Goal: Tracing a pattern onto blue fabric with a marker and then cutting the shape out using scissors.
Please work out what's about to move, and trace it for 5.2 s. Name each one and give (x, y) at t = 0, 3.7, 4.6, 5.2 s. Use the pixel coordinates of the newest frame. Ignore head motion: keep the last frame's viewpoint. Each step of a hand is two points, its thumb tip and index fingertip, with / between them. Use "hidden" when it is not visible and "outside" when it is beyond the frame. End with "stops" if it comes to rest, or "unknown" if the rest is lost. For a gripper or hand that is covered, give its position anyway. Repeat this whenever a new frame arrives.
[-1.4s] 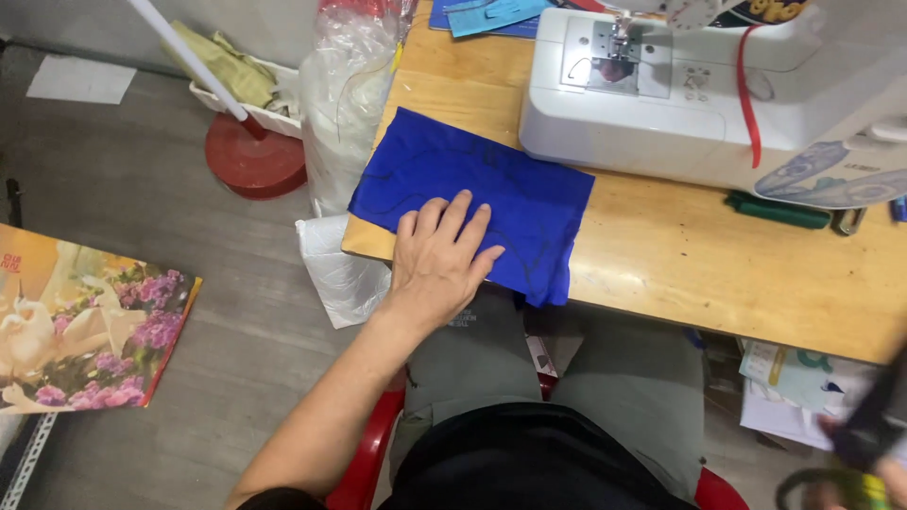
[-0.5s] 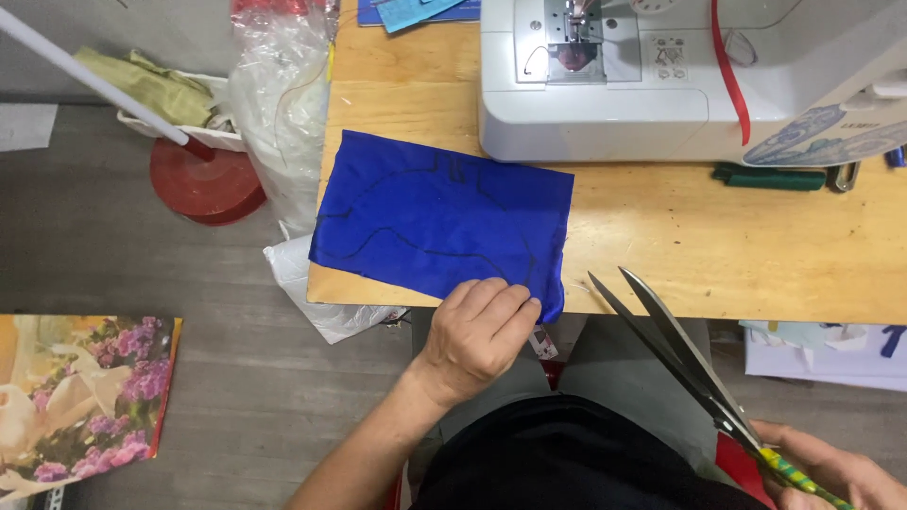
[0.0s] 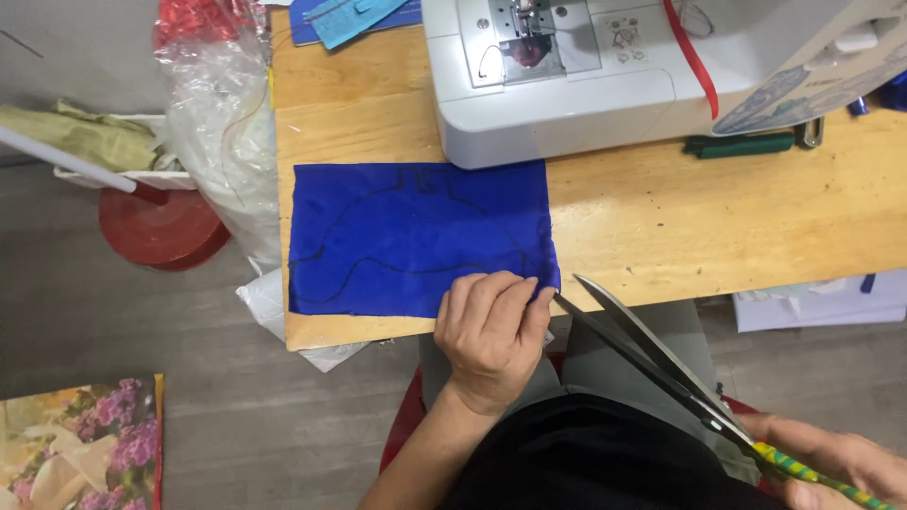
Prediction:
blue fabric with traced pattern: (422, 238) (402, 248) (401, 244) (410, 242)
large scissors with green-yellow handles: (717, 421) (658, 448) (641, 462) (668, 463)
left hand: (547, 283)/(532, 286) (516, 310)/(526, 314) (525, 300)/(527, 306) (527, 314)/(515, 297)
right hand: (768, 474)/(718, 423) outside/(774, 484) outside/(639, 481) outside/(670, 488)

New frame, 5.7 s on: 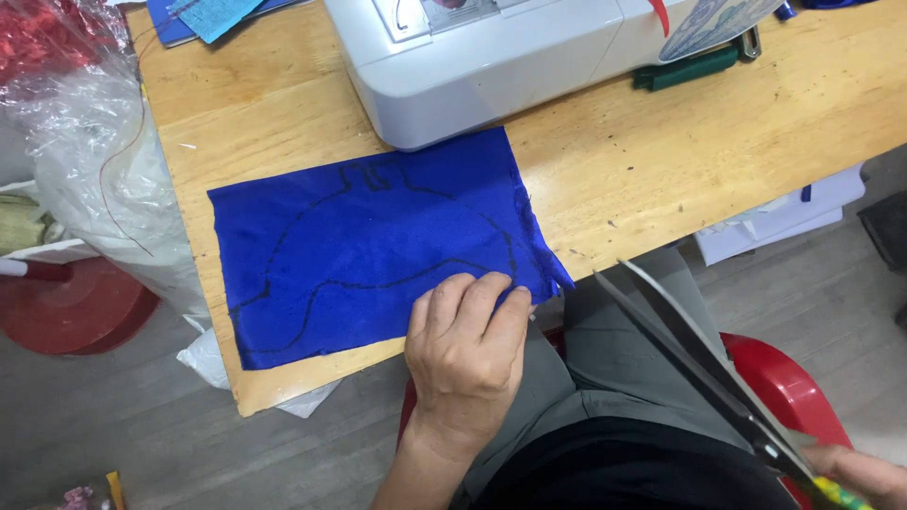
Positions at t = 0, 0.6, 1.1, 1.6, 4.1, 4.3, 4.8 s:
blue fabric with traced pattern: (380, 249) (413, 246) (408, 245) stops
large scissors with green-yellow handles: (765, 442) (719, 441) hidden hidden hidden (714, 397) (727, 389)
left hand: (520, 287)/(523, 295) (552, 252)/(565, 262) (552, 262)/(565, 267) (554, 260)/(563, 269) (552, 266)/(564, 270) stops
right hand: (784, 464)/(766, 456) (822, 415)/(760, 418) unknown

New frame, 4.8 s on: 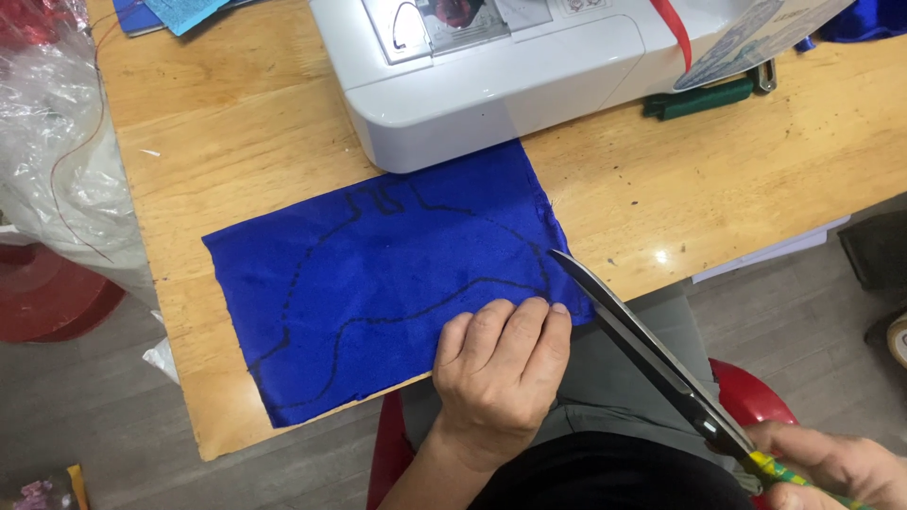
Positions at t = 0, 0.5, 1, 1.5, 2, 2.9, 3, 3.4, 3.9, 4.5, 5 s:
large scissors with green-yellow handles: (714, 425) (712, 413) (713, 407) (723, 405) (717, 404) (777, 442) (800, 464) (777, 476) (744, 467) (764, 453) (739, 442)
left hand: (545, 309)/(561, 314) (548, 302)/(565, 309) (551, 302)/(566, 306) (550, 309)/(563, 308) (599, 332)/(536, 273) (568, 323)/(511, 272) (535, 331)/(514, 318) (516, 320)/(515, 334) (525, 309)/(515, 323) (512, 302)/(508, 311) (514, 301)/(511, 310)
right hand: (755, 482)/(712, 457) (759, 471)/(722, 455) (760, 479)/(721, 428) (764, 471)/(730, 438) (767, 470)/(727, 437) (777, 468)/(773, 479) (816, 459)/(808, 472) (862, 455)/(843, 464) (763, 480)/(742, 484) (815, 467)/(788, 479) (857, 433)/(829, 453)

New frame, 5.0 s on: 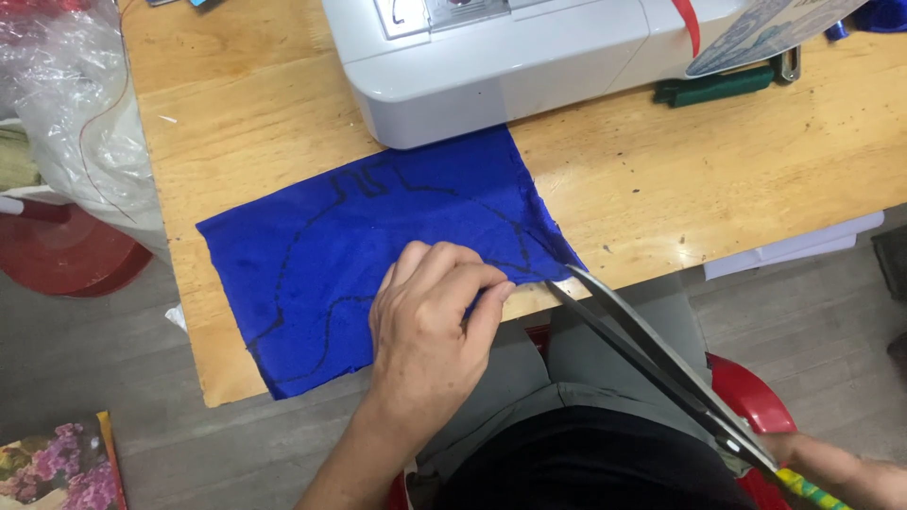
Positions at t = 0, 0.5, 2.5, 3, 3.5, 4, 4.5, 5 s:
blue fabric with traced pattern: (380, 254) (379, 251) (377, 255) (377, 254) (378, 254) (386, 254) (389, 243) (386, 271)
large scissors with green-yellow handles: (737, 441) hidden (730, 440) (730, 439) (731, 438) (731, 437) (738, 454) (724, 423)
left hand: (504, 281)/(501, 289) (508, 286)/(500, 298) (504, 291)/(496, 301) (505, 292)/(496, 299) (504, 288)/(494, 297) (508, 290)/(501, 297) (458, 335)/(452, 288) (502, 331)/(498, 305)

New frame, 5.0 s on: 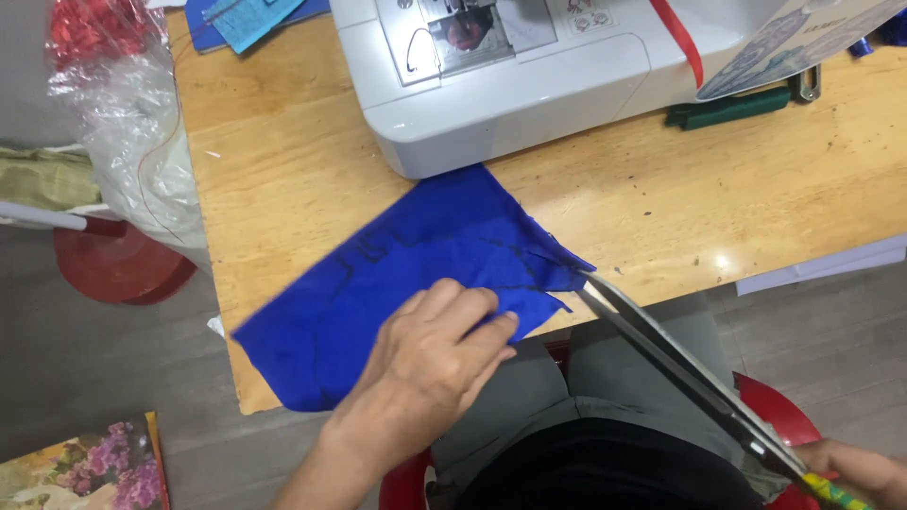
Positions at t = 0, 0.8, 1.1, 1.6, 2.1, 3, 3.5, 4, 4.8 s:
large scissors with green-yellow handles: (760, 442) (774, 447) (779, 493) (720, 455) (695, 413) (689, 409) (683, 412) stops
left hand: (512, 341)/(508, 316) (514, 308)/(508, 312) (506, 303)/(506, 297) (504, 303)/(513, 294) (509, 294)/(508, 296) (513, 296)/(512, 296) (510, 297)/(514, 297) stops
right hand: (798, 475)/(768, 478) (802, 482)/(796, 484) (839, 481)/(827, 490) (748, 468)/(731, 482) (765, 453)/(711, 445) (735, 484)/(700, 416) (726, 491)/(690, 425) (722, 493)/(685, 434) (733, 492)/(694, 445)

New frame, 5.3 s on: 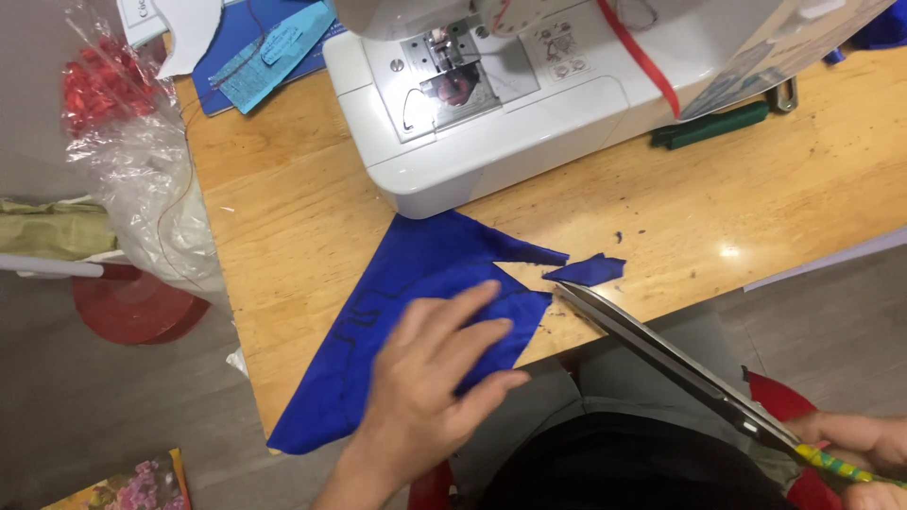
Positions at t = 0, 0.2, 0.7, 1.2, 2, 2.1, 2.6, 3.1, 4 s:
blue fabric with traced pattern: (400, 319) (425, 326) (405, 330) stops
large scissors with green-yellow handles: (754, 422) (775, 411) (812, 389) (853, 348) outside outside outside outside (876, 335)
small blue fabric cutout: (587, 271) (587, 271) (587, 271) (599, 246) (761, 295) (761, 288) (754, 229) (784, 220) (774, 184)
small blue fabric cutout: hidden hidden hidden hidden hidden hidden (801, 213) (761, 206) hidden
left hand: (527, 373)/(506, 324) (443, 348)/(414, 297) (601, 296)/(582, 278) (637, 260)/(639, 261) (891, 314)/(893, 280) (880, 303)/(884, 279) (845, 232)/(806, 201) (833, 249)/(791, 274) (890, 174)/(872, 174)
right hand: (828, 457)/(779, 445) (871, 470)/(777, 441) outside/(822, 406) (862, 445)/(820, 349) (906, 307)/outside (906, 294)/outside outside outside outside/(831, 330)

